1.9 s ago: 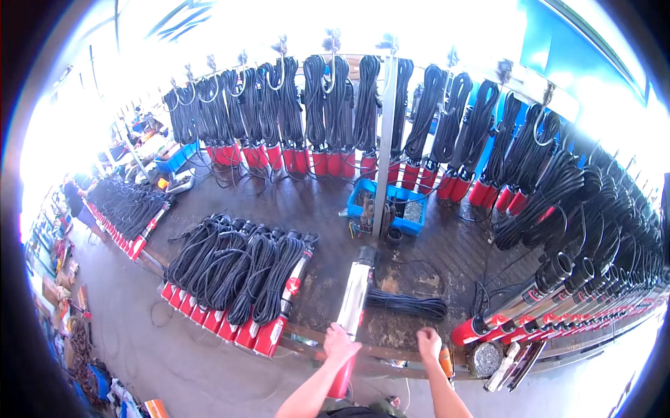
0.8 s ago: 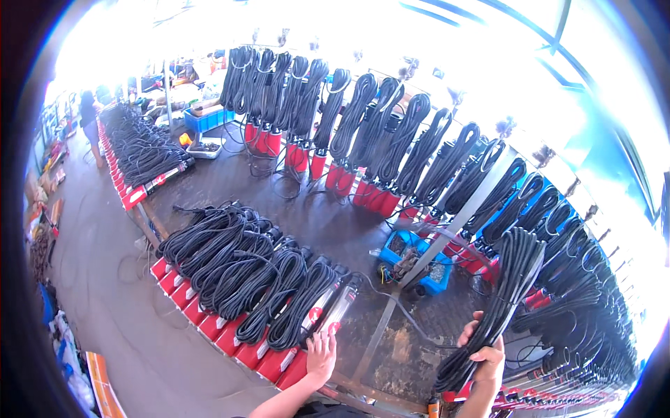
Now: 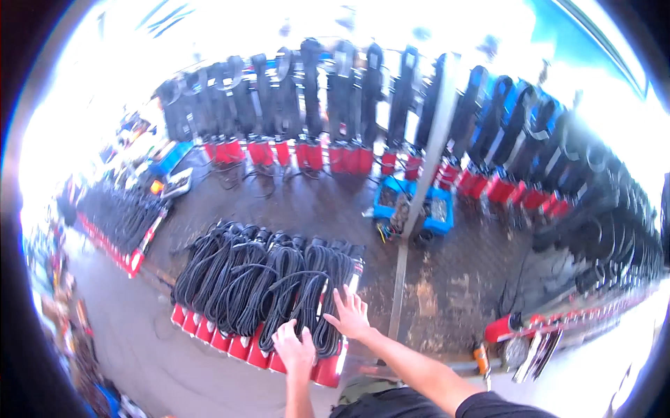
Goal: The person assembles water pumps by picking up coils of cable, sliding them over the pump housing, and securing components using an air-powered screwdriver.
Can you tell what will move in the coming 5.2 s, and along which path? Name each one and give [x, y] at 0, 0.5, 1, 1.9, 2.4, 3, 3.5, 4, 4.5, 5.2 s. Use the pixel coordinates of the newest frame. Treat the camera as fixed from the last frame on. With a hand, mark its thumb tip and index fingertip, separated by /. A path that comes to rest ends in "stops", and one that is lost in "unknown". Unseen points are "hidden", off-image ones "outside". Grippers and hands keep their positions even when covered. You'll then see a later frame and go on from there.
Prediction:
coil of black cable: [331, 303] [345, 304] stops
steel pump with red base: [520, 322] [520, 322] [527, 298] [510, 364] [502, 368] [527, 351] [548, 337] [479, 351] [472, 359] [538, 378]
coil of black cable: [584, 209] [584, 209] [584, 209] [584, 209] [537, 222] [465, 306] stops
left hand: [303, 330]/[294, 322] [407, 343]/[403, 339] [598, 266]/[595, 261] [551, 414]/[558, 408] outside outside/[540, 412] [518, 412]/[530, 393] [491, 408]/[492, 391] outside/[514, 400] outside
right hand: [325, 317]/[338, 290] [471, 355]/[482, 343] [485, 374]/[491, 367] [538, 236]/[569, 232] [554, 268]/[557, 245] [505, 292]/[495, 293] [463, 257]/[459, 263] [465, 331]/[450, 331] [450, 326]/[434, 328] [478, 377]/[470, 388]

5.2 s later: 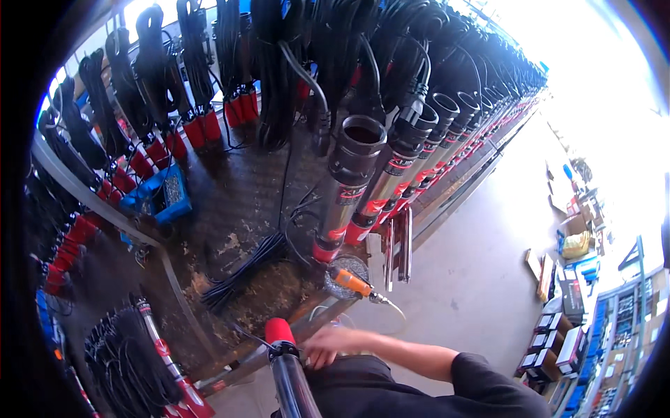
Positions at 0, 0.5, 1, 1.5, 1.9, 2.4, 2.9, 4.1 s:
steel pump with red base: [292, 381] [292, 381] [292, 381] [292, 381] [292, 381] [298, 390] [286, 392] [246, 295]
thin metal mesh strip: hidden [377, 258] [397, 255] [291, 342] [287, 346] [287, 349] [284, 352] [264, 301]
left hand: outside [225, 342]/[229, 339] [255, 335]/[253, 324] [275, 354]/[276, 348] [276, 371]/[275, 352] [292, 370]/[278, 353] [293, 373]/[272, 360] [251, 306]/[257, 313]
right hand: [306, 343]/[310, 355] [376, 268]/[372, 231] [416, 245]/[420, 240] [312, 338]/[309, 333] [309, 345]/[295, 339] [328, 356]/[306, 348] [310, 356]/[260, 350] [263, 306]/[270, 301]

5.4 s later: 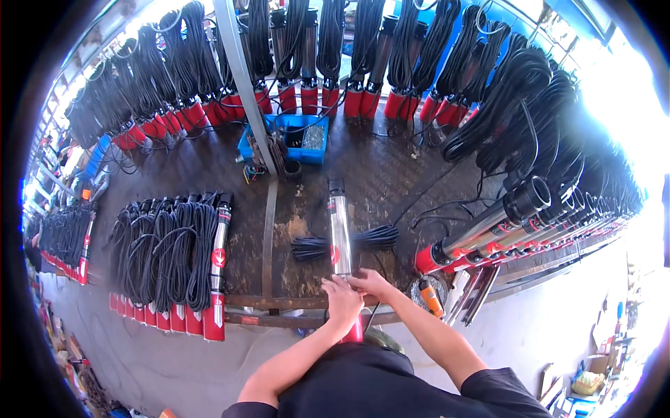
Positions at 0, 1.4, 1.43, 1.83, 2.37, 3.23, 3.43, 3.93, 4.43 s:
orange air screwdriver: [430, 298] [430, 298] [430, 298] [430, 298] [430, 298] [430, 298] [430, 298] [448, 310] [419, 290]
left hand: [356, 296]/[339, 278] [347, 285]/[342, 282] [349, 285]/[342, 281] [354, 285]/[341, 280] [359, 287]/[340, 280] [357, 287]/[339, 280] [353, 288]/[338, 281] [351, 288]/[336, 279] [359, 289]/[345, 281]
right hand: [348, 276]/[351, 278] [353, 303]/[355, 277] [355, 302]/[357, 278] [421, 302]/[420, 298] [422, 300]/[421, 297] [366, 279]/[366, 276] [415, 283]/[406, 283] [447, 298]/[441, 296] [406, 278]/[419, 259]

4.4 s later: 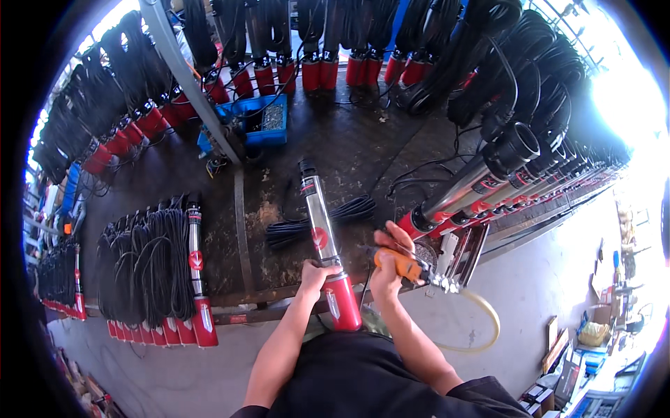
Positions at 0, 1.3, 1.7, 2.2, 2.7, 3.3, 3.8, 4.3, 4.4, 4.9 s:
orange air screwdriver: [401, 264] [373, 257] [369, 261] [375, 255] [388, 256] hidden hidden [482, 309] [481, 307] [444, 308]
left hand: [341, 268]/[326, 263] [342, 268]/[323, 264] [342, 267]/[327, 263] [343, 267]/[327, 264] [334, 264]/[324, 258] [417, 257]/[415, 249] [414, 253]/[412, 246] [400, 254]/[399, 246] [401, 255]/[400, 249] [365, 253]/[370, 262]
right hand: [385, 252]/[397, 230] [356, 251]/[364, 243] [355, 254]/[361, 245] [359, 251]/[364, 244] [359, 249]/[364, 246] [418, 279]/[421, 288] [419, 272]/[422, 279] [446, 275]/[453, 277] [445, 274]/[453, 273] [413, 277]/[424, 269]

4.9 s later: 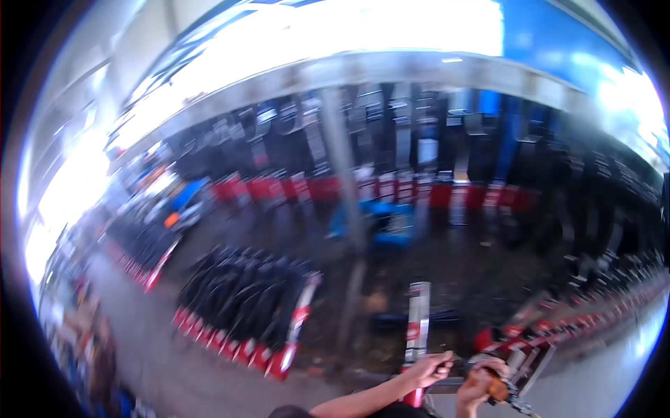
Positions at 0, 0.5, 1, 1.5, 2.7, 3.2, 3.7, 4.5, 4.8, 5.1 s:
orange air screwdriver: [496, 387] [469, 372] [452, 390] [451, 367] [488, 393] [504, 417] [504, 402] [468, 334] [448, 301] [453, 289]
left hand: [448, 351]/[450, 359] [423, 346]/[428, 352] [413, 362]/[414, 370] [414, 361]/[419, 363] [425, 359]/[405, 360] [478, 375]/[475, 377] [462, 363]/[459, 373] [422, 320]/[428, 325] [420, 300]/[424, 302] [423, 299]/[427, 298]
right hand: [481, 371]/[490, 366] [455, 359]/[462, 353] [436, 380]/[446, 376] [439, 360]/[446, 355] [476, 381]/[483, 376] [495, 404]/[503, 401] [495, 389]/[505, 384] [453, 326]/[461, 318] [437, 294]/[441, 286] [440, 284]/[443, 277]

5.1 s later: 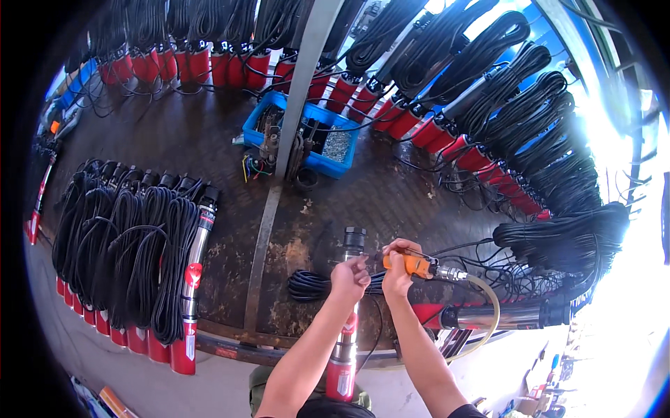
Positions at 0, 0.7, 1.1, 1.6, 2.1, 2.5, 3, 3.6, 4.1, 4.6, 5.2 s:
steel pump with red base: [348, 316] [348, 316] [348, 316] [348, 316] [348, 316] [348, 316] [354, 312] [337, 314] [304, 311] [293, 310] [316, 321]
orange air screwdriver: [411, 264] [411, 259] [408, 250] [426, 272] [426, 271] [415, 248] [399, 243] [423, 347] stops
left hand: [358, 258]/[363, 257] [324, 269]/[325, 269] [338, 261]/[343, 265] [359, 259]/[361, 263] [365, 255]/[366, 260] [363, 254]/[368, 253] [363, 339]/[342, 324] [342, 350]/[313, 328] [324, 333]/[292, 315] [312, 335]/[298, 315] [327, 340]/[317, 325]
right hand: [393, 252]/[400, 244] [391, 248]/[398, 241] [388, 240]/[395, 237] [404, 261]/[411, 249] [405, 261]/[411, 250] [392, 242]/[399, 232] [376, 237]/[381, 232] [436, 348]/[413, 342] [344, 317]/[334, 320] [324, 335]/[331, 318] [310, 401]/[312, 387]

